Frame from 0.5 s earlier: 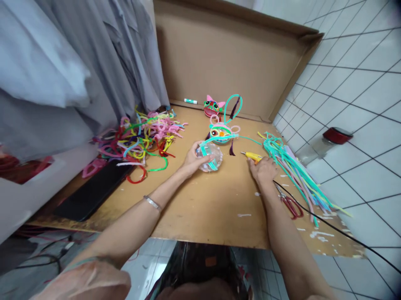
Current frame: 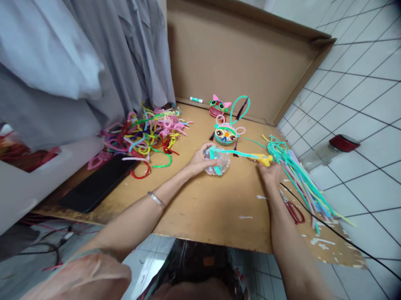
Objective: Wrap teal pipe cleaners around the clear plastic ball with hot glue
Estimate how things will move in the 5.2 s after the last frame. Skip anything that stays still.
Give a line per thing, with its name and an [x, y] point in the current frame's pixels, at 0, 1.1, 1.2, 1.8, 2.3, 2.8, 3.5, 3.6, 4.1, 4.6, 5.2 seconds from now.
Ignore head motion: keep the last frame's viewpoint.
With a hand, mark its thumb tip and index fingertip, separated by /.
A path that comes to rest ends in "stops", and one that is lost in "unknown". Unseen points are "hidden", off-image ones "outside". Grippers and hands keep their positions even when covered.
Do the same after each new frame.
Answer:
clear plastic ball: [217, 161] [218, 167] stops
yellow hot glue gun: [264, 160] [249, 148] stops
left hand: [221, 163]/[215, 148] [221, 167]/[221, 155] [221, 168]/[221, 154] [220, 169]/[221, 155] [221, 169]/[221, 155] [221, 170]/[222, 155] stops
right hand: [259, 162]/[263, 166] [246, 158]/[251, 152] stops

